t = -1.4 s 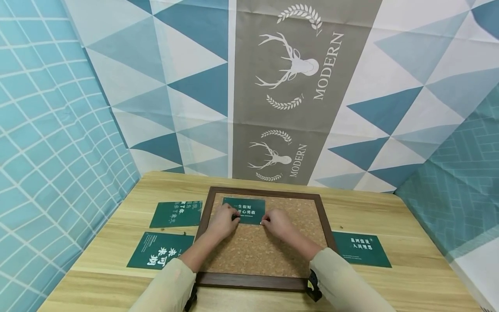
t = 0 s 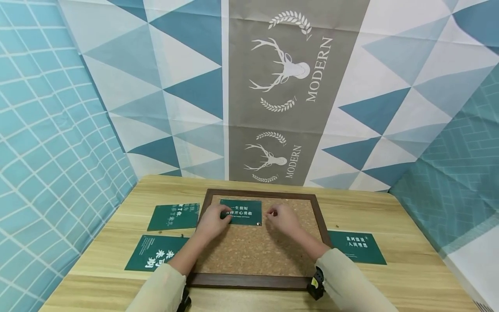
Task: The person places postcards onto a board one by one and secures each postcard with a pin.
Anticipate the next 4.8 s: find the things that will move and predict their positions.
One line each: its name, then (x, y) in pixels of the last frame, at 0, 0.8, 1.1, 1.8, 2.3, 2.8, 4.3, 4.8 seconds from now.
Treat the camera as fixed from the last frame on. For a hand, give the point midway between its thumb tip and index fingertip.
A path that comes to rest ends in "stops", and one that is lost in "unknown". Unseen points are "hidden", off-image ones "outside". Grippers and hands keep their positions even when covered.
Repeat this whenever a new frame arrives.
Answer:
left hand: (227, 216) (212, 215) (210, 214) (203, 217) stops
right hand: (263, 218) (278, 211) (283, 211) (300, 212) (307, 213) (315, 212) (351, 219) (361, 225)

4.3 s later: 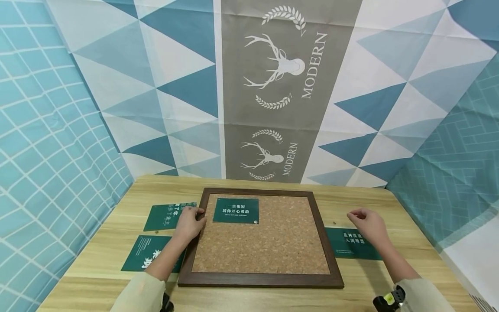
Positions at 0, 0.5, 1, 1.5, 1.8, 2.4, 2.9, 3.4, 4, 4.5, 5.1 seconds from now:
green postcard with white text: (353, 243) (353, 243) (353, 243) (353, 243) (354, 243) (354, 244) (355, 244) (356, 240) (364, 234) (360, 227) (355, 220)
right hand: (347, 216) (358, 222) (365, 227) (368, 232) (367, 234) (367, 235) (365, 232) (369, 226) (380, 220) (376, 214) (371, 208)

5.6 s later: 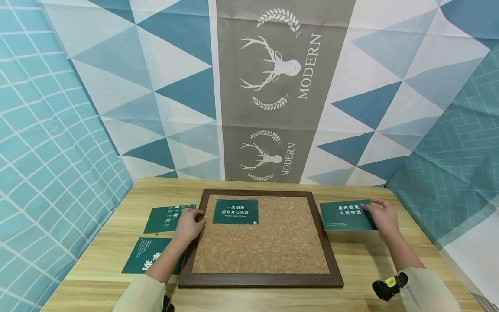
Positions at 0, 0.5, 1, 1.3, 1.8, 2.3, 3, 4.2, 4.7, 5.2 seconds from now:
green postcard with white text: (349, 215) (346, 212) (343, 211) (340, 210) (334, 209) (329, 208) (321, 207) (309, 207) (303, 206) (298, 207)
right hand: (366, 203) (362, 200) (358, 198) (356, 198) (350, 196) (345, 195) (337, 195) (324, 194) (318, 193) (312, 194)

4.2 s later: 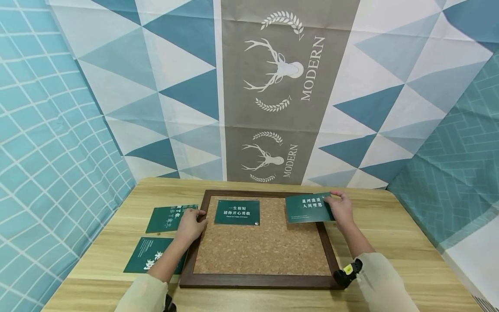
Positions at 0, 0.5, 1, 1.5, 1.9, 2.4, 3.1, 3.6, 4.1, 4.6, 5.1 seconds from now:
green postcard with white text: (310, 208) (305, 208) (299, 209) (293, 211) (291, 211) (290, 211) (287, 213) stops
right hand: (326, 195) (320, 195) (314, 196) (309, 197) (306, 198) (304, 199) (301, 203) (300, 206) stops

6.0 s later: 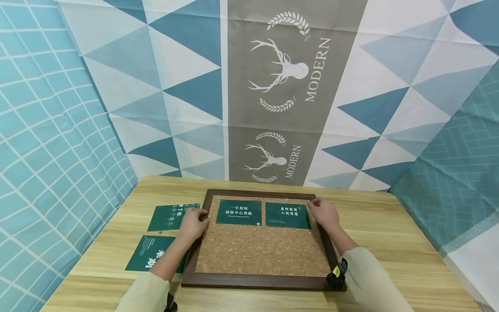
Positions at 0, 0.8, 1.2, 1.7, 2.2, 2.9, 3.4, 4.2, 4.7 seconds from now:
right hand: (307, 205) (326, 209) (332, 215) (339, 221) (339, 227) stops

